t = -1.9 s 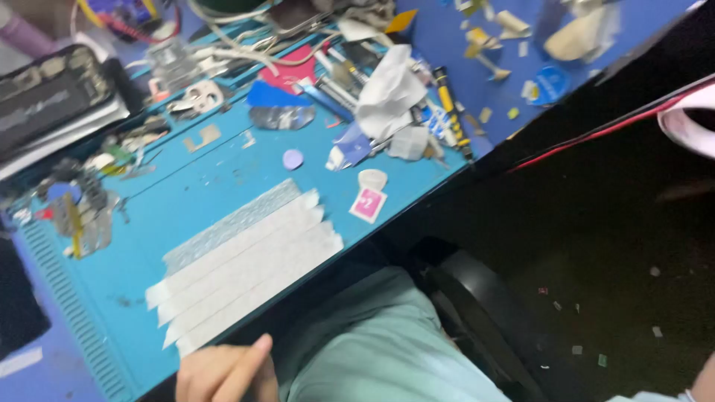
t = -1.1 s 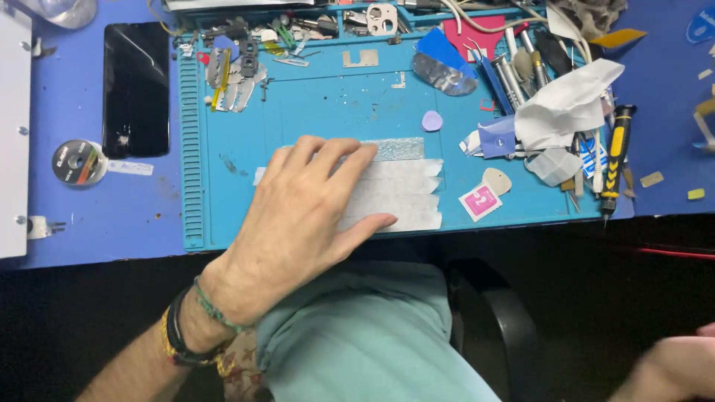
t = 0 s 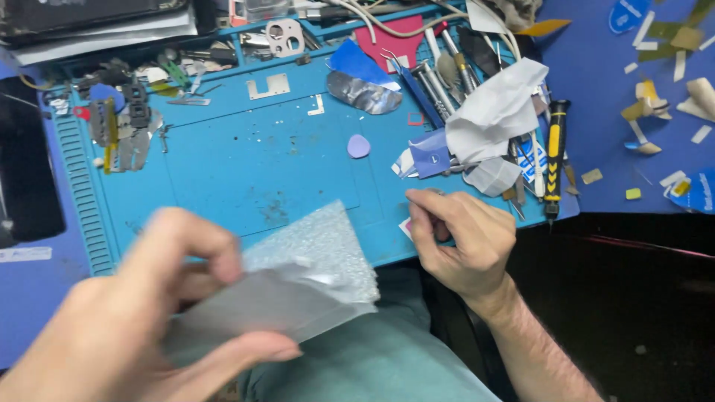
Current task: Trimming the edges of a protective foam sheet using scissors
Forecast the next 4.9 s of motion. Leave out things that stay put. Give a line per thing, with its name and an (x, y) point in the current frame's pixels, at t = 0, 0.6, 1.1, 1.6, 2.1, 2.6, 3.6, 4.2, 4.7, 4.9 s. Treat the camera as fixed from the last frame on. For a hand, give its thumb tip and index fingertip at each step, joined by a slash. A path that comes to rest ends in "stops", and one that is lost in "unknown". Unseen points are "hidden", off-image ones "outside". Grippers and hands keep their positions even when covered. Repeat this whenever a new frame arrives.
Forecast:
phone panel covered in white tape strips: (268, 309) (56, 318) outside (65, 398) (147, 294) (136, 298) (201, 333) (196, 337) (222, 327) (234, 327)
silvery foam sheet: (313, 251) (253, 296) (250, 309) (233, 279) (158, 273) stops
crumpled white cloth: (495, 112) (495, 112) (495, 112) (495, 112) (495, 112) (532, 94) (395, 61) stops
small metal scissors: hidden hidden hidden hidden hidden (481, 148) (478, 160) (522, 129) (526, 161) (348, 249)
small blue wipe packet: (430, 154) (430, 154) (430, 154) (430, 154) (430, 154) (430, 154) (430, 154) (432, 107) (353, 133) (353, 133)
left hand: (291, 338)/(241, 269) (13, 335)/(54, 247) outside (39, 371)/(62, 334) (147, 279)/(170, 244) (143, 294)/(163, 261) (178, 285)/(220, 237) (173, 295)/(220, 234) (217, 280)/(256, 244) (237, 280)/(266, 241)
right hand: (417, 197)/(411, 197) (305, 292)/(315, 253) (326, 303)/(283, 282) (271, 339)/(252, 302) (472, 211)/(476, 196) (569, 71)/(578, 67) (497, 167)/(477, 146) (527, 140)/(517, 106) (492, 199)/(482, 167) (345, 286)/(359, 242)

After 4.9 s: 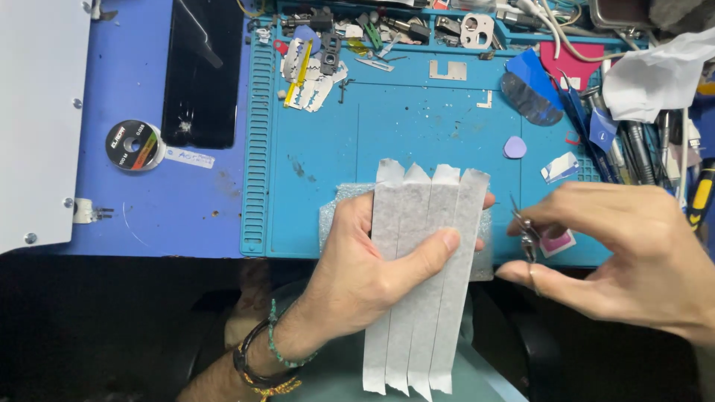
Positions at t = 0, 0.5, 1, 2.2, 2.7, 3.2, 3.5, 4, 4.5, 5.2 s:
phone panel covered in white tape strips: (422, 279) (424, 278) (428, 282) (423, 283) (420, 286) (424, 290) (421, 292) (416, 293) (415, 292) (408, 291)
small metal scissors: (527, 240) (498, 230) (491, 233) (509, 235) (526, 241) (515, 242) (511, 237) (506, 232) (511, 226) (520, 231)
left hand: (458, 236)/(480, 210) (453, 234)/(468, 205) (458, 233)/(479, 195) (458, 242)/(481, 227) (461, 247)/(482, 229) (463, 253)/(471, 249) (460, 251)/(465, 240) (456, 252)/(465, 243) (458, 253)/(477, 235) (456, 257)/(488, 237)
right hand: (505, 274)/(526, 237) (472, 270)/(509, 233) (466, 269)/(498, 230) (482, 278)/(514, 242) (496, 286)/(531, 245) (485, 287)/(519, 247) (484, 278)/(524, 240) (487, 275)/(511, 231) (497, 269)/(526, 223) (513, 285)/(530, 234)

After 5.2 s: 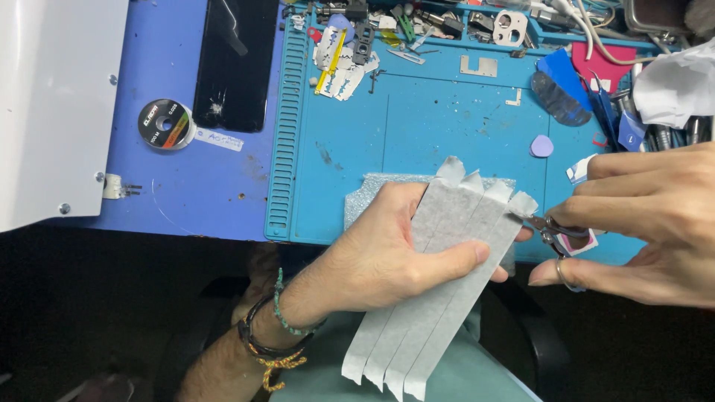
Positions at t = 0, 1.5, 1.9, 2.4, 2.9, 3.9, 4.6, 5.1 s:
left hand: (488, 249)/(520, 230) (492, 260)/(524, 239) (490, 251)/(521, 227) (490, 258)/(530, 217) (489, 259)/(525, 217) (493, 261)/(536, 214) (488, 258)/(532, 212) (490, 260)/(533, 206)
right hand: (536, 282)/(556, 232) (544, 280)/(566, 229) (554, 269)/(570, 223) (539, 277)/(557, 225) (541, 273)/(558, 227) (538, 265)/(559, 233) (526, 275)/(551, 227) (522, 266)/(556, 221)

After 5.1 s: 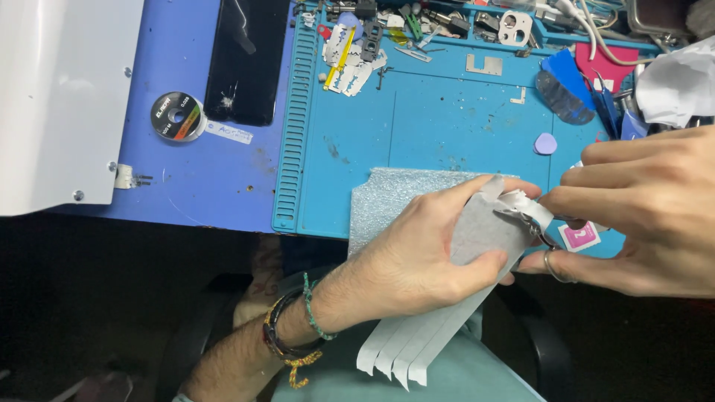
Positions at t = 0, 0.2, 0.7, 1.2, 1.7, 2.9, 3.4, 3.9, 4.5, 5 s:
phone panel covered in white tape strips: (452, 285) (452, 284) (448, 284) (448, 285) (452, 287) (462, 286) (455, 289) (457, 296) (457, 298) (446, 301)
left hand: (496, 255)/(539, 203) (496, 253)/(539, 196) (501, 256)/(538, 194) (500, 231)/(467, 256) (498, 235)/(473, 253) (511, 236)/(480, 255) (510, 237)/(486, 257) (513, 243)/(494, 261) (516, 244)/(512, 262) (511, 256)/(503, 270)
right hand: (527, 265)/(560, 220) (527, 262)/(564, 223) (537, 260)/(565, 228) (537, 271)/(578, 232) (536, 272)/(562, 220) (534, 275)/(580, 234) (540, 274)/(574, 234) (543, 278)/(587, 248) (545, 281)/(585, 248) (554, 288)/(582, 253)

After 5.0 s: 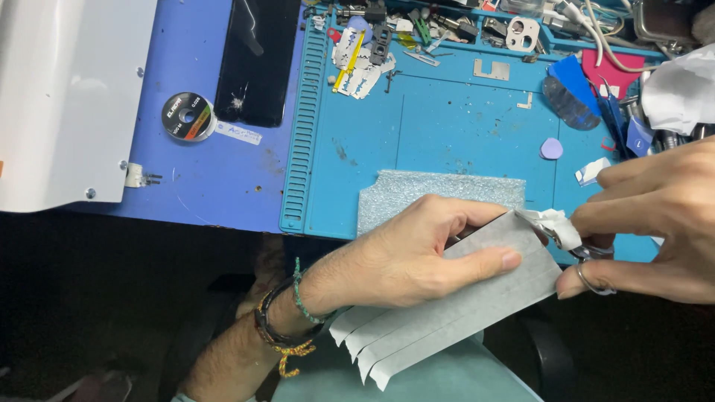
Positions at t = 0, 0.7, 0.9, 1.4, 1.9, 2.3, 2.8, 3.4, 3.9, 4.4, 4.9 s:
phone panel covered in white tape strips: (452, 301) (455, 309) (455, 312) (442, 315) (414, 300) (419, 280) (433, 239) (506, 284) (494, 265) (512, 263) (524, 266)
small metal scissors: (557, 239) (556, 241) (556, 242) (562, 249) (567, 265) (593, 233) (558, 236) (514, 243) (513, 234) (571, 169) (536, 157)
crumpled white tape scrap: (557, 224) (556, 227) (555, 231) (557, 239) (566, 255) (587, 222) (559, 224) (520, 240) (526, 232) (600, 169) (564, 160)
left hand: (518, 257)/(510, 272) (523, 260)/(515, 276) (524, 266)/(513, 280) (523, 280)/(469, 290) (509, 308)/(442, 285) (508, 269)/(452, 269) (451, 173)/(485, 179) (523, 244)/(528, 228) (489, 204)/(486, 209) (489, 185)/(489, 178) (507, 199)/(499, 175)
right hand: (559, 290)/(588, 257) (555, 298)/(583, 259) (554, 299)/(590, 256) (564, 303)/(597, 262) (573, 321)/(599, 279) (594, 286)/(604, 242) (557, 280)/(575, 248) (507, 290)/(531, 246) (529, 281)/(576, 239) (564, 223)/(592, 162) (521, 184)/(597, 178)

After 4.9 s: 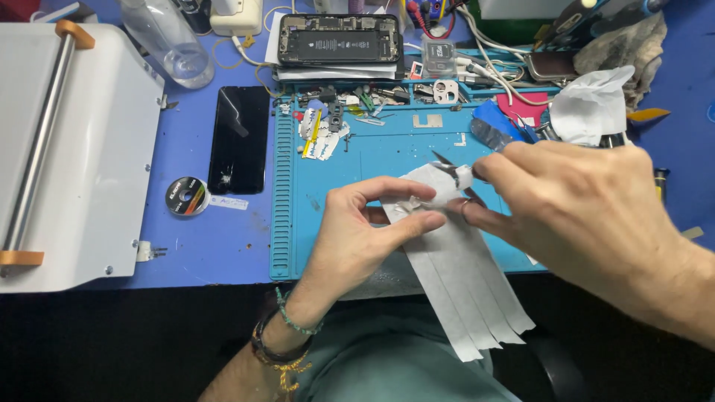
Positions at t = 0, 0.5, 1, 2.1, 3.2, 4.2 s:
phone panel covered in white tape strips: (456, 262) (447, 258) (461, 277) (448, 242) stops
small metal scissors: (460, 179) (423, 188) (411, 195) (461, 212) (446, 223) (458, 175)
crumpled white tape scrap: (460, 176) (430, 202) hidden (456, 208) (427, 220) (376, 197)
left hand: (441, 214)/(434, 197) (450, 214)/(441, 204) (436, 206)/(434, 214) (371, 263)/(355, 262) (434, 233)/(457, 210) (373, 195)/(381, 170)
right hand: (454, 201)/(509, 187) (479, 164)/(488, 208) (459, 193)/(462, 222) (452, 233)/(460, 211) (469, 249)/(498, 241) (445, 205)/(458, 168)

